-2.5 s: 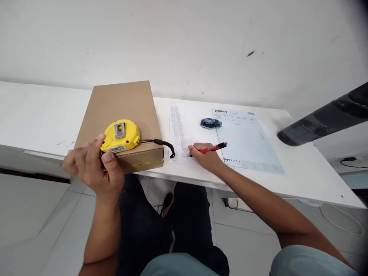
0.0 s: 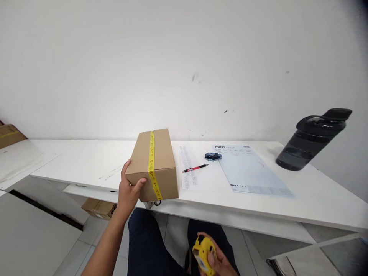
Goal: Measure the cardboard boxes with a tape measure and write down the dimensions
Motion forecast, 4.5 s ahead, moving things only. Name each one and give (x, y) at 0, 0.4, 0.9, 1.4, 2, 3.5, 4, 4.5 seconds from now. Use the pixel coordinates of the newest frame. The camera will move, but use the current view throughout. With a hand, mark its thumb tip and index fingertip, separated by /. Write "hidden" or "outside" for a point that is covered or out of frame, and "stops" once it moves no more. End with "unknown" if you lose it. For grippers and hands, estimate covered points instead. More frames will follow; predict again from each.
brown cardboard box with yellow tape: (153, 165) (151, 165) (151, 165) (151, 165) (151, 165) hidden (163, 156) (156, 158)
yellow tape measure: (205, 254) (182, 211) (205, 157) (186, 154) (206, 186) (170, 171) (149, 176) (187, 181)
left hand: (144, 174)/(128, 160) (173, 231)/(172, 210) (109, 167)/(113, 162) (136, 179)/(136, 164) (144, 157)/(149, 158) unknown
right hand: (208, 251)/(195, 233) (180, 221)/(179, 190) (206, 164)/(214, 146) (187, 160)/(189, 144) (200, 195)/(213, 172) (170, 178)/(174, 165) (150, 180)/(153, 166) (183, 188)/(195, 175)

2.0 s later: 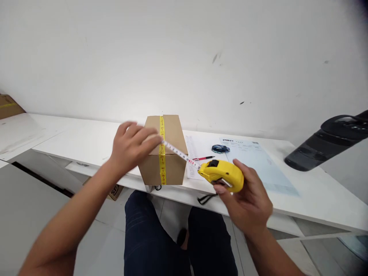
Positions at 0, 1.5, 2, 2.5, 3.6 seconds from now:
brown cardboard box with yellow tape: (164, 148) hidden (173, 141) (170, 140) (152, 142)
yellow tape measure: (223, 175) (184, 156) (156, 160) (198, 169) (213, 195)
right hand: (213, 183)/(233, 161) (181, 164)/(191, 150) (160, 163)/(167, 149) (195, 175)/(215, 163) (207, 202)/(217, 195)

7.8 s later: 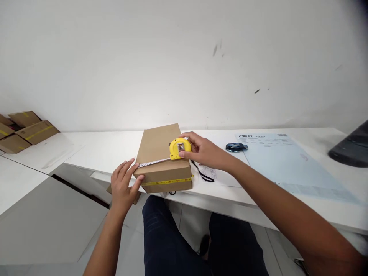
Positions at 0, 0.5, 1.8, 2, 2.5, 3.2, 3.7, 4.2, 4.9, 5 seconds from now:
yellow tape measure: (180, 149) (150, 159) (155, 146) stops
red and black pen: (217, 161) (217, 161) (231, 164) (231, 163) (231, 164) (231, 164) (233, 164) (232, 165) (217, 168) (214, 167)
left hand: (140, 175)/(138, 164) (135, 180)/(138, 164) (150, 159)/(144, 150) (150, 159)/(143, 150) (150, 159)/(144, 150) (150, 160)/(145, 150) (150, 160)/(144, 150) (150, 160)/(143, 152) (149, 165)/(146, 156) (150, 166)/(148, 156)
right hand: (180, 154)/(178, 139) (149, 167)/(148, 154) (211, 167)/(224, 174) (212, 168)/(226, 172) (213, 167)/(225, 174) (213, 166)/(226, 173) (215, 166)/(229, 171) (216, 166)/(230, 170) (228, 164)/(221, 159) (226, 160)/(220, 154)

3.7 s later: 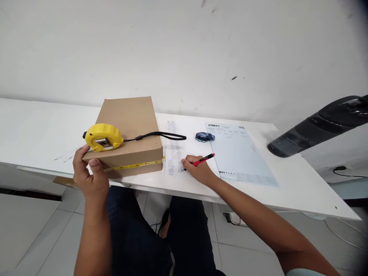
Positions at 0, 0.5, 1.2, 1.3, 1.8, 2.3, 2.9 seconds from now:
yellow tape measure: (103, 137) (103, 137) (103, 137) (103, 137) (113, 145) (173, 139) (179, 135)
red and black pen: (200, 162) (198, 161) (183, 161) (179, 159) stops
left hand: (94, 160)/(85, 144) (95, 160)/(84, 145) (93, 167)/(90, 152) (95, 168)/(93, 153) (95, 171)/(95, 156) (92, 173)/(96, 156) (84, 169)/(91, 155)
right hand: (181, 161)/(194, 167) (182, 161)/(195, 166) (194, 157)/(188, 151) (193, 155)/(188, 147) (103, 161)/(101, 138) (177, 148)/(179, 122) (180, 143)/(180, 121)

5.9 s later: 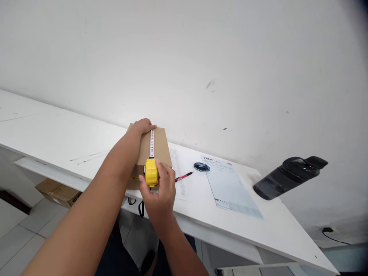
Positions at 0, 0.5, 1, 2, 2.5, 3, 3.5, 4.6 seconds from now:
brown cardboard box with yellow tape: (151, 155) (151, 155) (151, 155) (121, 150) (120, 156) (137, 160) stops
yellow tape measure: (151, 172) (157, 170) (208, 186) (170, 197) (144, 210) (140, 226) (149, 234) (196, 164)
right hand: (145, 175)/(155, 160) (157, 177)/(165, 164) (196, 195)/(218, 192) (172, 198)/(168, 194) (153, 206)/(144, 205) (137, 246)/(158, 182) (144, 244)/(159, 191) (192, 170)/(201, 155)

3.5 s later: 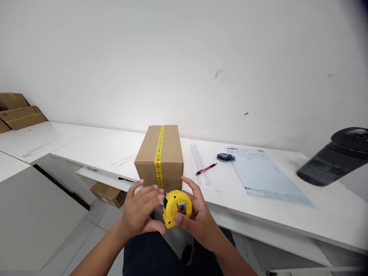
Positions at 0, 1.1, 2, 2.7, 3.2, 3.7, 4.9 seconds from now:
brown cardboard box with yellow tape: (160, 156) (160, 156) (160, 156) (169, 165) (161, 154) stops
yellow tape measure: (177, 209) (213, 152) (223, 188) (217, 170) (211, 196) (195, 252) (205, 211)
red and black pen: (206, 169) (206, 169) (206, 169) (206, 169) (206, 169) (206, 169) (227, 173)
left hand: (161, 224)/(156, 191) (125, 160)/(128, 152) (145, 190)/(148, 183) (180, 199)/(172, 174) (158, 189)/(160, 173) outside/(203, 228) (210, 214)/(199, 189)
right hand: (174, 213)/(182, 178) (208, 157)/(217, 142) (219, 192)/(232, 173) (218, 178)/(225, 161) (215, 202)/(212, 183) (208, 238)/(195, 224) (209, 174)/(216, 185)

